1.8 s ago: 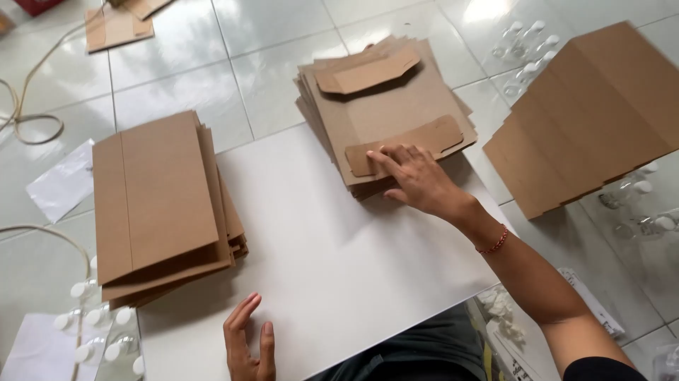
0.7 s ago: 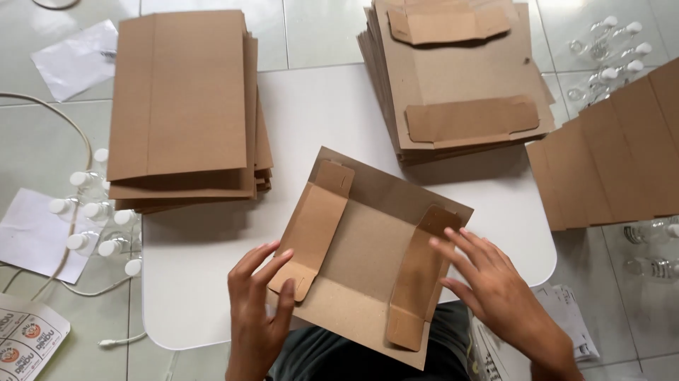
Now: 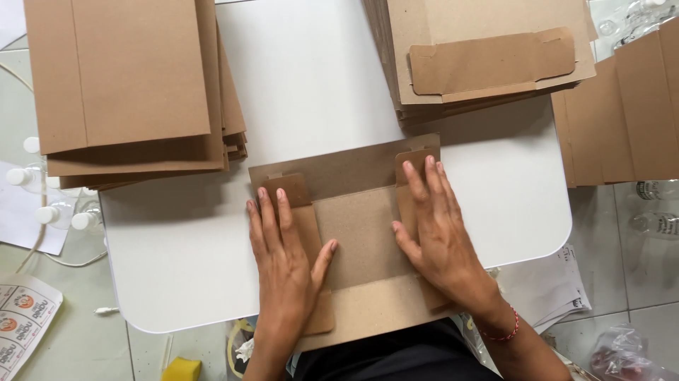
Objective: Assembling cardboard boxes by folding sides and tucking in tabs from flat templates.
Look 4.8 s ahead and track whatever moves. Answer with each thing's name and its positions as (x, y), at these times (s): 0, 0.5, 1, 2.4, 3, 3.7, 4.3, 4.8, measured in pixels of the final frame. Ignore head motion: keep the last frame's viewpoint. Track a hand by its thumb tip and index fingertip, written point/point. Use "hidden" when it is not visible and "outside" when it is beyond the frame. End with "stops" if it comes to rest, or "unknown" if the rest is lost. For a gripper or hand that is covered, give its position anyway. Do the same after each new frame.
brown cardboard tray with locking tabs: (355, 241) (363, 238) (361, 237) (360, 244) (363, 228) (358, 219) (355, 219) (353, 225)
left hand: (337, 239)/(281, 194) (260, 265)/(251, 193) (250, 256)/(248, 206) (281, 334)/(287, 297) (250, 313)/(257, 306) (273, 300)/(273, 287) (255, 204)/(241, 167) (256, 199)/(275, 176)
right hand: (396, 222)/(408, 167) (467, 192)/(464, 131) (466, 184)/(435, 169) (482, 287)/(469, 274) (515, 254)/(500, 252) (467, 260)/(463, 250) (428, 152)/(438, 122) (422, 174)/(423, 158)

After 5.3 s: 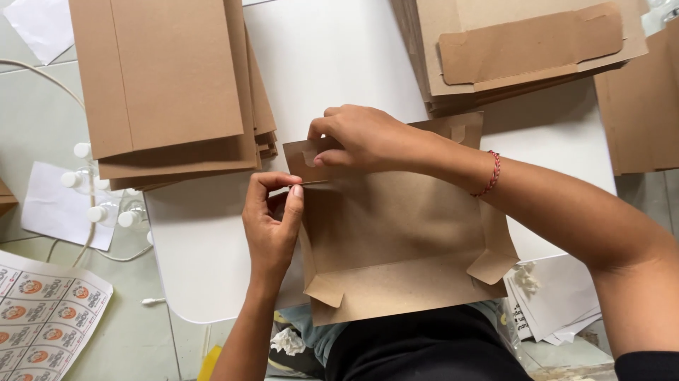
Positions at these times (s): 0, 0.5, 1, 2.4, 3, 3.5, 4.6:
brown cardboard tray with locking tabs: (395, 220) (395, 221) (394, 223) (393, 235) (392, 245) (394, 238) (381, 244)
left hand: (298, 188)/(294, 183) (301, 185)/(295, 189) (300, 185)/(294, 186) (289, 190)/(277, 177) (457, 153)/(452, 129) (460, 154)/(461, 138) (457, 155)/(458, 150)
right hand: (314, 164)/(320, 148) (306, 176)/(325, 180) (306, 174)/(316, 173) (325, 196)/(322, 151) (481, 164)/(476, 156) (476, 157)/(470, 153) (461, 167)/(467, 169)

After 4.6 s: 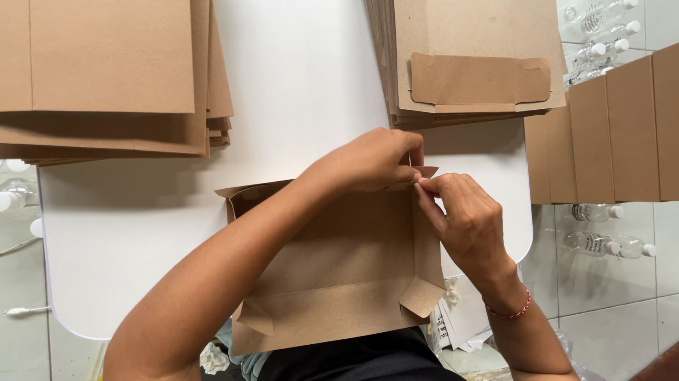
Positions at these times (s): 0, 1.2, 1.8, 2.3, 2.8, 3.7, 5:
brown cardboard tray with locking tabs: (331, 256) (330, 259) (330, 258) (330, 260) (339, 265) (371, 286) (370, 256)
left hand: (414, 174)/(415, 169) (394, 176)/(404, 167) (391, 180)/(402, 182) (394, 187)/(403, 184) (403, 210)/(410, 182) (233, 285)/(212, 238) (288, 213)/(280, 215)
right hand: (418, 186)/(424, 188) (409, 193)/(425, 192) (415, 194)/(425, 199) (426, 203)/(420, 195) (448, 208)/(443, 177) outside (288, 196)/(308, 207)

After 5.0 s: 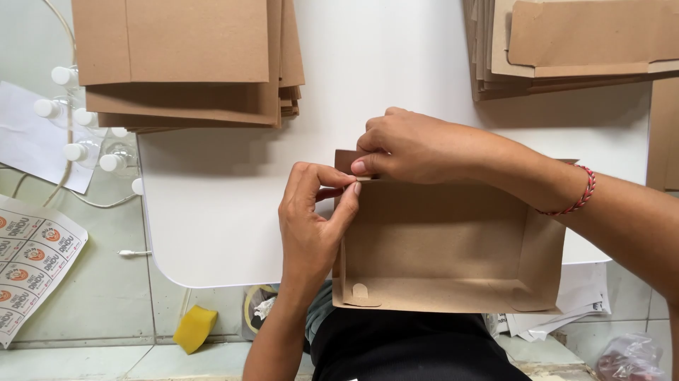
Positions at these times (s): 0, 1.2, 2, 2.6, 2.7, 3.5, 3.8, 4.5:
brown cardboard tray with locking tabs: (446, 235) (447, 239) (440, 254) (443, 266) (444, 268) (462, 230) stops
left hand: (359, 184)/(350, 185) (363, 183)/(355, 184) (366, 187)/(361, 190) (371, 195)/(364, 197) (371, 194)/(364, 195) (365, 179)/(359, 177) (363, 177)/(343, 163) (354, 179)/(374, 166)
right hand: (357, 166)/(377, 178) (366, 171)/(381, 185) (370, 172)/(380, 186) (374, 179)/(381, 191) (373, 181)/(381, 193) (384, 186)/(385, 179) (369, 188)/(378, 186) (373, 191)/(381, 192)

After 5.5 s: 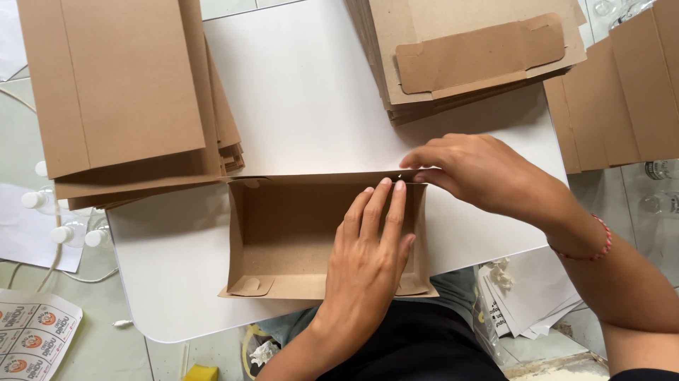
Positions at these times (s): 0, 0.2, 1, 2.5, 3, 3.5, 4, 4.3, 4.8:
brown cardboard tray with locking tabs: (327, 235) (325, 237) (318, 240) (319, 245) (327, 247) (348, 253) (349, 248) (346, 246) (491, 182)
left hand: (408, 231)/(401, 187) (413, 231)/(405, 187) (406, 234)/(398, 186) (401, 236)/(392, 191) (220, 279)/(191, 245) (266, 293)/(218, 242) (267, 284)/(219, 233) (259, 286)/(219, 236) (152, 241)/(130, 201)
right hand: (416, 177)/(410, 173) (408, 176)/(412, 178) (394, 182)/(408, 190) (405, 204)/(417, 200) (400, 203)/(396, 175) (430, 218)/(438, 156) (425, 225)/(435, 175) (440, 228)/(436, 174) (584, 170)/(599, 137)

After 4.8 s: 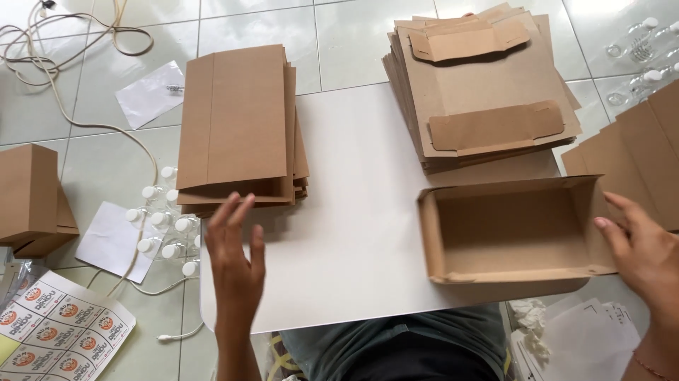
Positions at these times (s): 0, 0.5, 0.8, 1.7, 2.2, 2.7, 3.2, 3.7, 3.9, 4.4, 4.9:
brown cardboard tray with locking tabs: (515, 231) (543, 209) (543, 209) (543, 209) (543, 209) (543, 209) (543, 209) (543, 209) (543, 209) (543, 209) (524, 226)
brown cardboard sleeve: (234, 116) (233, 113) (260, 131) (351, 269) (346, 258) (374, 258) (365, 252) (362, 260) (357, 262) (347, 267) (361, 240)
left hand: (256, 228)/(251, 198) (222, 190)/(254, 140) (206, 202)/(216, 174) (283, 276)/(289, 260) (260, 273)/(247, 248) (306, 287)/(255, 232) (363, 333)/(406, 247) (358, 336)/(411, 253) (359, 337)/(411, 255) (368, 318)/(396, 233) (375, 288)/(393, 205)
right hand: (597, 222)/(607, 196) (578, 220)/(596, 188) (566, 217)/(578, 184) (410, 274)/(393, 230) (426, 259)/(451, 188) (425, 239)/(440, 201) (417, 251)/(433, 244) (393, 302)/(371, 283) (391, 302)/(369, 283) (405, 289)/(400, 288) (477, 268)/(466, 253)

